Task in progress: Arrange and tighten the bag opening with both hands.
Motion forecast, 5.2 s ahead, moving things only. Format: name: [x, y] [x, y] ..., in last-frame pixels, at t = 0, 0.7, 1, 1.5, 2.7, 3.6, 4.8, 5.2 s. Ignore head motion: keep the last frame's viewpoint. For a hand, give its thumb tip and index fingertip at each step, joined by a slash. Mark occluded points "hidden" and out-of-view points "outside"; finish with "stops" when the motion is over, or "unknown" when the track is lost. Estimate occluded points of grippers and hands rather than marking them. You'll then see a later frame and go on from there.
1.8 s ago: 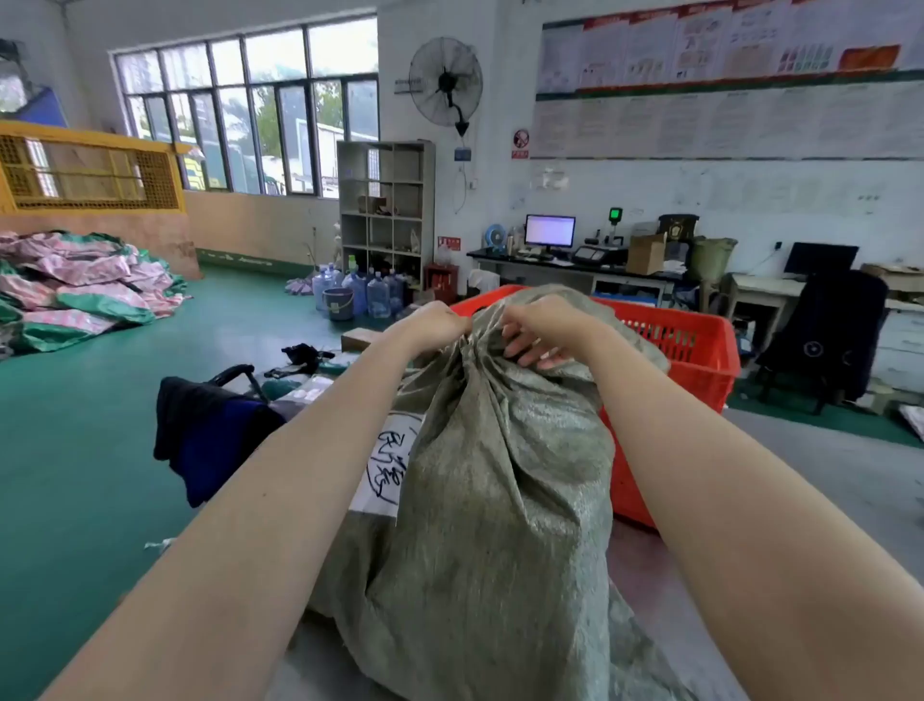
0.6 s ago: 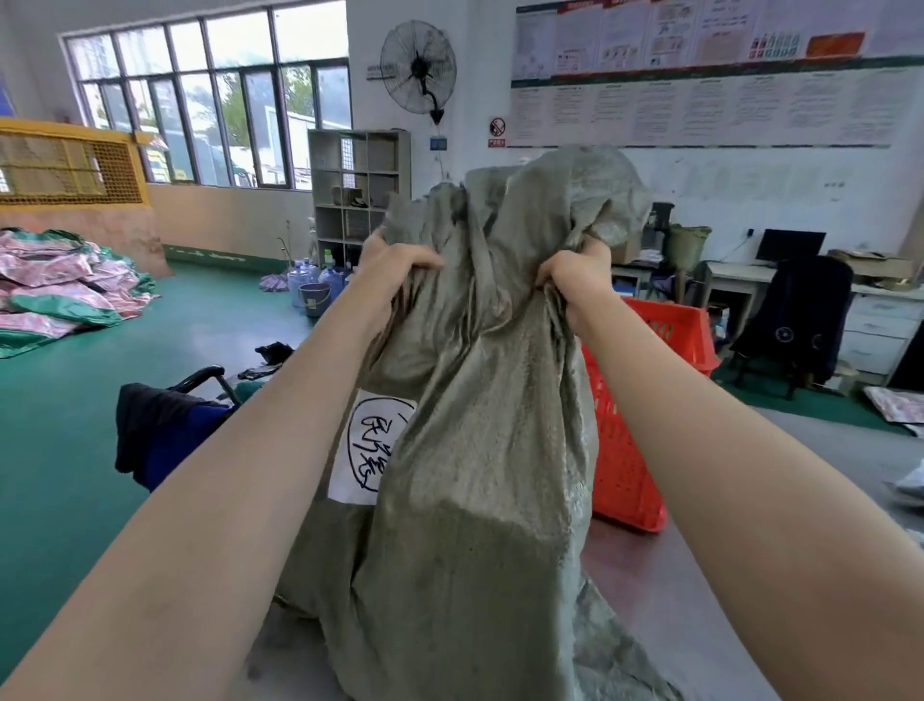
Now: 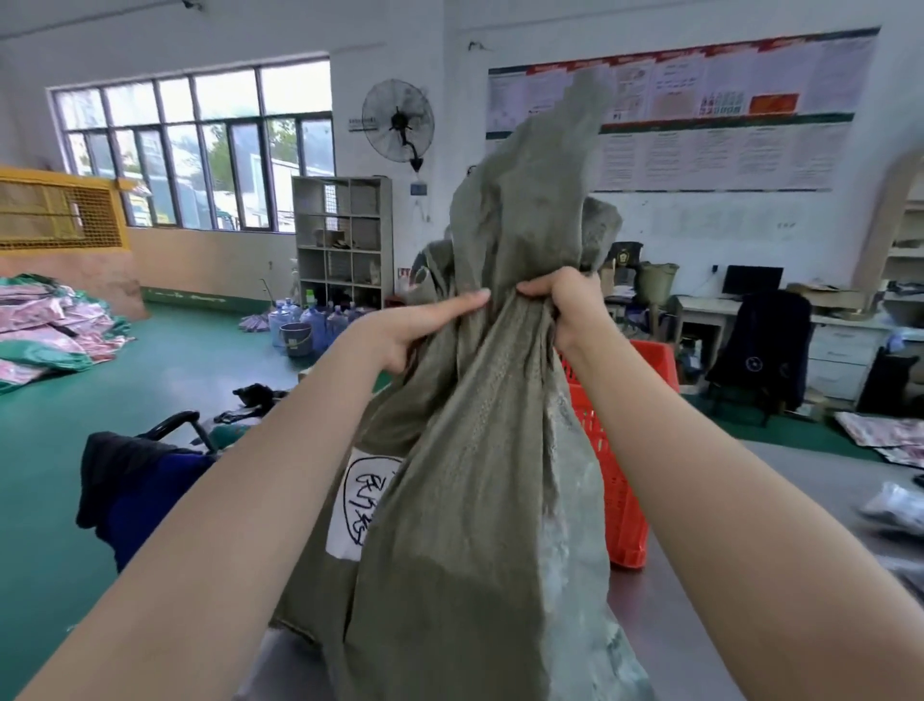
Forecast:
green woven sack: [469, 463] [481, 452] [463, 488] [448, 496] [524, 517] [828, 652] [637, 626] [604, 528]
left hand: [489, 299]/[487, 343] [461, 243]/[432, 245] [464, 283]/[451, 275] [455, 300]/[460, 286] [580, 413]/[489, 327] [907, 493]/[848, 437] [711, 495]/[680, 448] [830, 549]/[800, 491]
right hand: [519, 301]/[535, 265] [560, 264]/[575, 240] [437, 321]/[461, 279] [456, 299]/[453, 273] [509, 301]/[524, 280] [798, 374]/[795, 355] [680, 526]/[658, 527] [762, 566]/[722, 551]

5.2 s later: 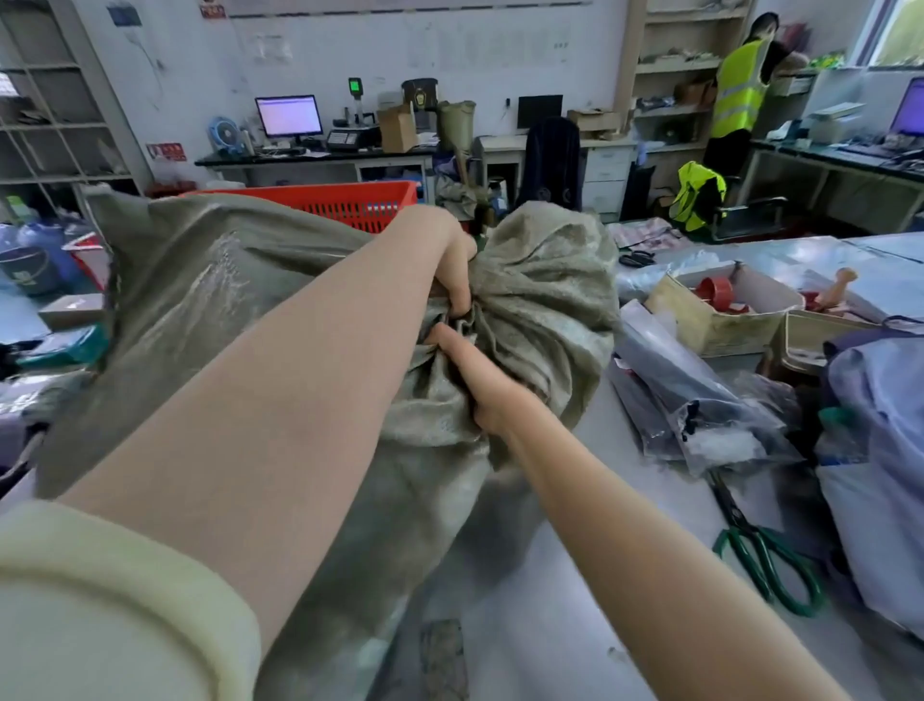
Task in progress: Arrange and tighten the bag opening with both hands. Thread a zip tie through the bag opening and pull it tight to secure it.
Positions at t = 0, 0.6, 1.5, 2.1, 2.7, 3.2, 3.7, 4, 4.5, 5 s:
green woven sack: [282, 361] [342, 351] [470, 380] [493, 359] [494, 368] [492, 365] [464, 373] [468, 373] [464, 377] [456, 387]
black zip tie: hidden hidden hidden hidden [690, 418] [688, 442] [661, 444] [625, 473] [564, 555] [592, 514]
left hand: [462, 320]/[458, 282] [568, 380]/[545, 359] [622, 485]/[575, 451] [568, 416]/[570, 419] [580, 436]/[575, 440] [599, 451]/[571, 447] [599, 432]/[572, 424] [602, 433]/[580, 428] [607, 440]/[582, 443] [608, 441]/[594, 457]
right hand: [398, 347]/[401, 348] [557, 304]/[531, 316] [595, 410]/[594, 417] [664, 437]/[655, 419] [689, 425]/[681, 435] [676, 459]/[679, 460] [657, 450]/[644, 456] [589, 482]/[591, 484] [558, 509]/[556, 515] [575, 458]/[579, 460]

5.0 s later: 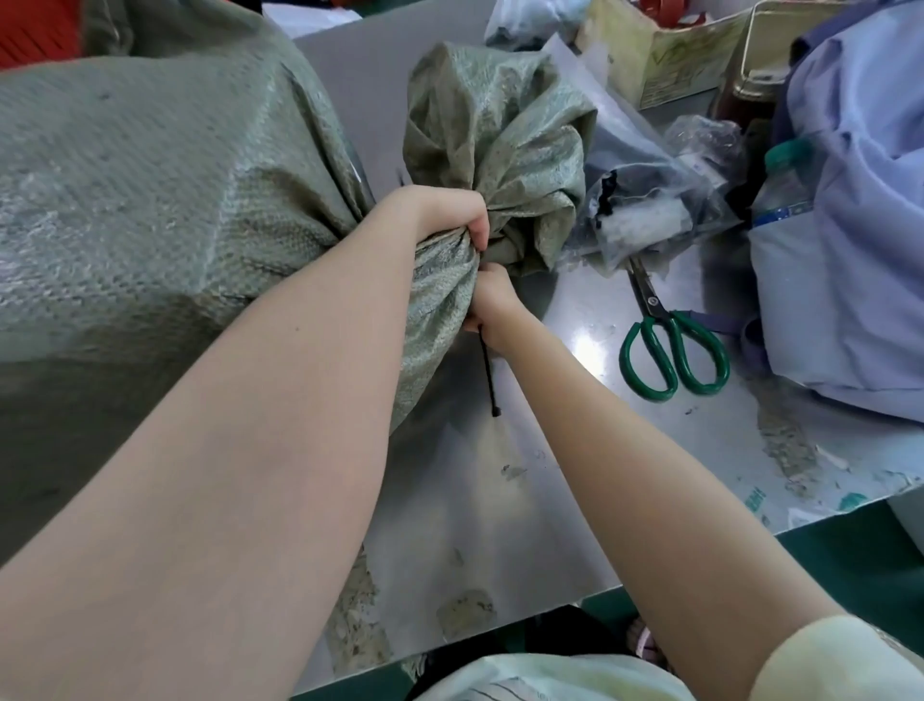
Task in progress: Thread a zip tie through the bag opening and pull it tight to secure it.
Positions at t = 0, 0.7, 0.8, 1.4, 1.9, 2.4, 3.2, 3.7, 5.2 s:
green woven sack: [202, 217] [187, 248] [192, 247] [174, 259] [173, 269] [163, 279] [199, 280] stops
black zip tie: [482, 340] [469, 303] [460, 287] [453, 223] [462, 274] [461, 291] [495, 282] [518, 290] [506, 328]
left hand: [485, 251]/[474, 274] [464, 252]/[454, 227] [455, 253]/[439, 229] [445, 244]/[439, 230] [446, 308]/[457, 285] [431, 242]/[446, 206] [495, 275]/[500, 282] [499, 250]/[495, 282] [490, 279]/[487, 291]
right hand: [460, 278]/[457, 281] [452, 280]/[447, 284] [461, 286]/[455, 277] [447, 216]/[453, 240] [465, 235]/[471, 261] [460, 246]/[481, 269] [492, 251]/[487, 255] [514, 263]/[489, 272] [492, 280]/[489, 279]

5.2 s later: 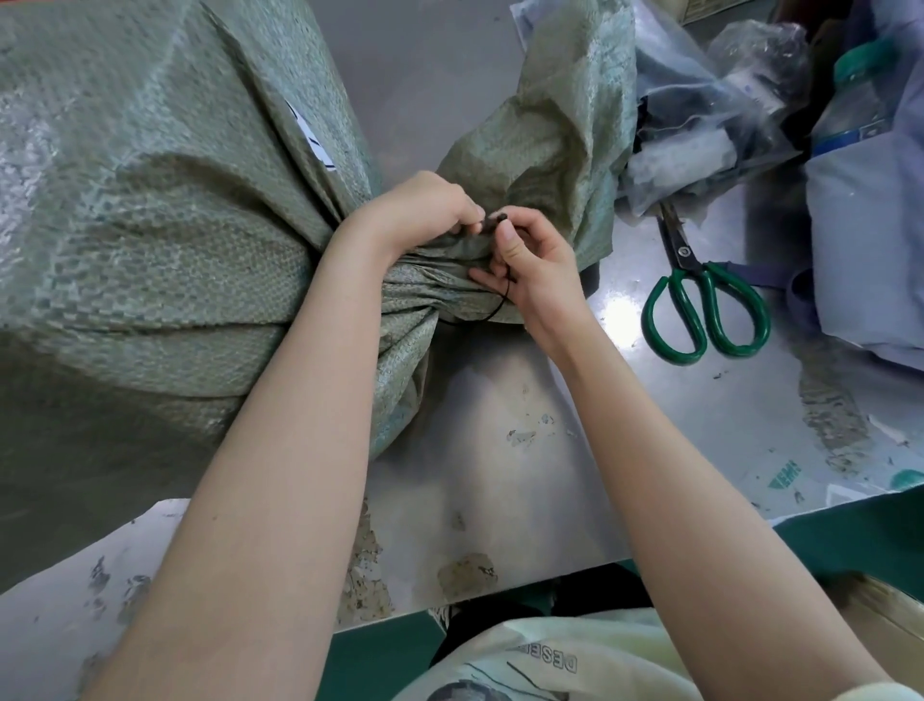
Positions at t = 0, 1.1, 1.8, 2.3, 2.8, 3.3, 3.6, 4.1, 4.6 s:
green woven sack: [188, 238] [188, 238] [188, 238] [188, 238] [158, 245] [136, 250] [149, 239] [143, 250] [130, 252]
black zip tie: [507, 282] [502, 277] [453, 275] [458, 277] [450, 284] [441, 264] [433, 273] [439, 259] [435, 266]
left hand: [487, 227]/[484, 240] [491, 222]/[473, 237] [483, 220]/[471, 248] [476, 254]/[467, 254] [474, 255]/[455, 273] [453, 234]/[447, 261] [450, 232]/[446, 255] [444, 249]/[432, 270] [430, 241]/[424, 271]
right hand: [493, 228]/[488, 227] [483, 237]/[490, 223] [456, 242]/[470, 255] [473, 243]/[484, 276] [470, 275]/[492, 298] [458, 297]/[484, 330] [451, 320]/[451, 337] [469, 263]/[436, 277] [434, 254]/[444, 281]

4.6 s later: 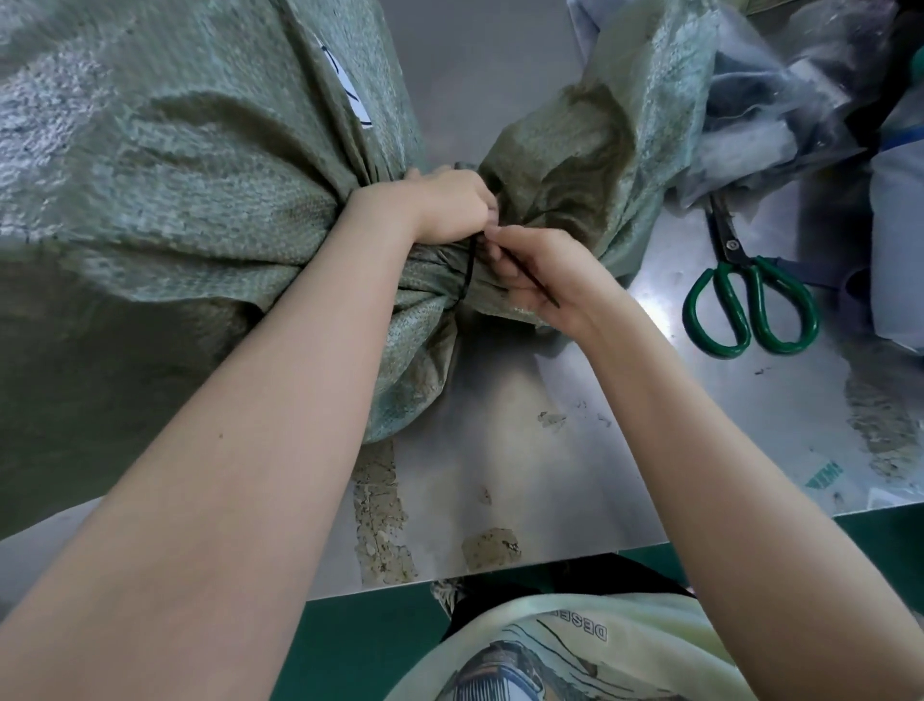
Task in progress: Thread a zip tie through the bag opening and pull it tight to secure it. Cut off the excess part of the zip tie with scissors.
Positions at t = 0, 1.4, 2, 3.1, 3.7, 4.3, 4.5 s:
green woven sack: [195, 210] [205, 208] [211, 209] [226, 228] [262, 248] stops
black zip tie: [484, 243] [514, 310] [524, 325] [532, 327] [484, 235] [508, 221] [499, 220]
green-handled scissors: [741, 275] [741, 275] [741, 275] [741, 275] [749, 278] [704, 296] [728, 263]
left hand: [479, 218]/[472, 247] [471, 234]/[485, 267] [465, 234]/[464, 258] [501, 222]/[505, 217] [494, 269]/[491, 256] [509, 263]/[530, 258] [502, 250]/[520, 256]
right hand: [483, 231]/[494, 256] [495, 283]/[498, 311] [494, 260]/[498, 282] [529, 264]/[513, 283] [690, 301]/[690, 272] [703, 321]/[721, 332] [693, 319]/[703, 308]

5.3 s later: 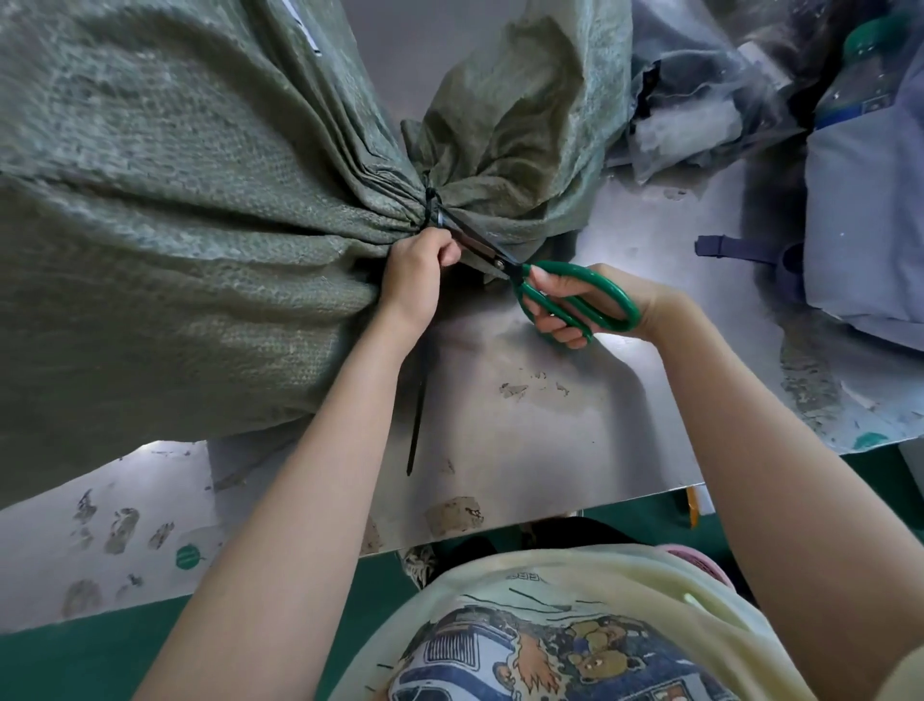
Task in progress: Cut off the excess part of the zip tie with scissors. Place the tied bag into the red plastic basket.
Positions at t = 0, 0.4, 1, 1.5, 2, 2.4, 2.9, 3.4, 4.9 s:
green woven sack: [209, 210] [209, 210] [209, 210] [209, 210] [209, 210] [209, 210] [209, 210] [209, 210] outside
black zip tie: [432, 231] [429, 243] [435, 244] [424, 228] [431, 212] [431, 212] [431, 212] [431, 212] [286, 43]
green-handled scissors: [531, 278] [521, 276] [515, 283] [518, 277] [555, 277] [707, 298] [705, 280] [725, 283] [725, 283]
black zip tie tail piece: hidden hidden hidden hidden hidden [539, 357] [678, 324] [644, 361] [644, 361]
left hand: [449, 238]/[446, 264] [446, 243]/[435, 263] [446, 254]/[434, 271] [442, 253]/[429, 268] [457, 259]/[458, 291] [592, 266]/[600, 297] [661, 254]/[657, 253] [596, 228]/[626, 231] [250, 98]/[269, 46]
right hand: [518, 277]/[544, 313] [511, 268]/[534, 311] [492, 274]/[526, 320] [483, 291]/[540, 304] [526, 294]/[555, 306] [676, 306]/[708, 331] [707, 305]/[732, 308] [635, 261]/[629, 251] [283, 77]/[283, 63]

